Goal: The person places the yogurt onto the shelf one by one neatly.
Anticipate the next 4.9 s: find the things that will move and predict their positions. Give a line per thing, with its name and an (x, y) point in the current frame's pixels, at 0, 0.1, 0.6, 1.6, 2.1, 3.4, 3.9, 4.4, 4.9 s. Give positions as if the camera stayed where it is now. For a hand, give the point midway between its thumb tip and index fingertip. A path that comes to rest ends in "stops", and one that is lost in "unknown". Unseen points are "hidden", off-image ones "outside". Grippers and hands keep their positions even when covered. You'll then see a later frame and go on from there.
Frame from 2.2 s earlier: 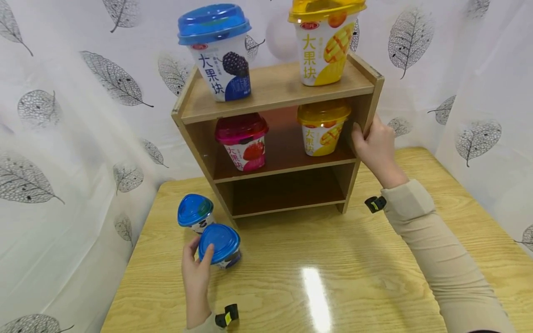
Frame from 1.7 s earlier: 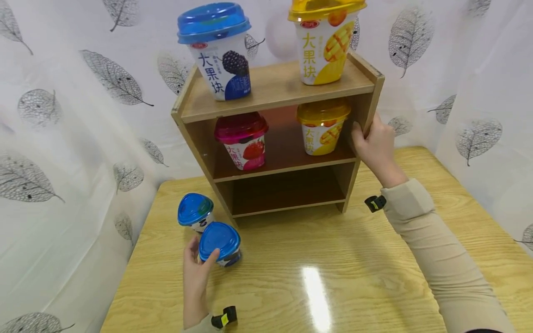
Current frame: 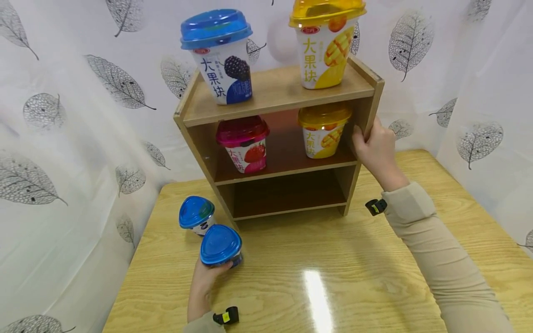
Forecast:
blue-lidded blackberry yogurt cup: (222, 247) (222, 247) (224, 246) (244, 234) (247, 226) (250, 203) (253, 200) (255, 199) (257, 198)
left hand: (220, 250) (220, 250) (222, 248) (244, 235) (245, 226) (249, 206) (251, 202) stops

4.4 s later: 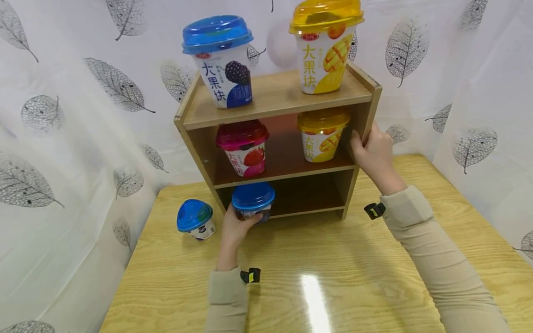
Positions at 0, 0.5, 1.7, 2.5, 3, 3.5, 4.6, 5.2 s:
left hand: (251, 204) (250, 204) (251, 201) (250, 199) (249, 211) (240, 219) (198, 208) (196, 206)

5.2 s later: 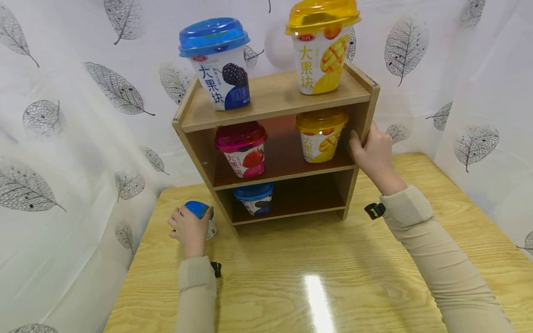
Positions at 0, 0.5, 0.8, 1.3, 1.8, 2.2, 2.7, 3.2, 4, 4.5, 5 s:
left hand: (197, 207) (197, 209) (200, 207) (199, 205) (202, 208) (209, 209) (208, 206) (212, 211) (201, 215) stops

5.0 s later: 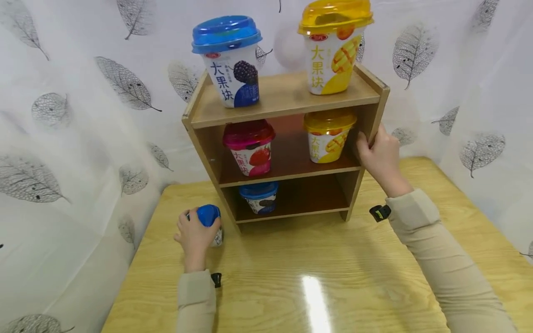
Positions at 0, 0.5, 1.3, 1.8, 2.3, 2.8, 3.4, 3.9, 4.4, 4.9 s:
left hand: (207, 214) (205, 216) (204, 218) (200, 223) (198, 225) (197, 226) (197, 231) (195, 230) (197, 233) (207, 233)

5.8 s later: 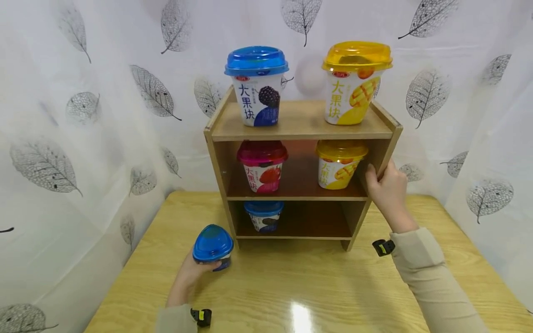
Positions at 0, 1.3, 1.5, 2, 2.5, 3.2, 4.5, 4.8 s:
blue-lidded blackberry yogurt cup: (214, 248) (270, 255) (279, 251) (296, 236) (309, 223) (313, 221) (315, 219) (317, 218)
left hand: (213, 249) (268, 256) (277, 253) (293, 239) (305, 228) (307, 223) (305, 221) (309, 219)

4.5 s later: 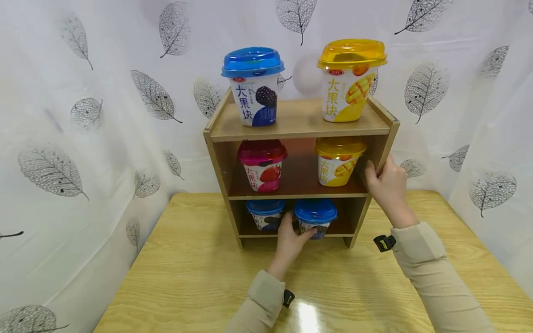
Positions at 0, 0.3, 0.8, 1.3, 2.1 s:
blue-lidded blackberry yogurt cup: (316, 217) (318, 216) (325, 215) (330, 214) (330, 213)
left hand: (307, 219) (310, 217) (317, 214) (322, 212) (315, 219)

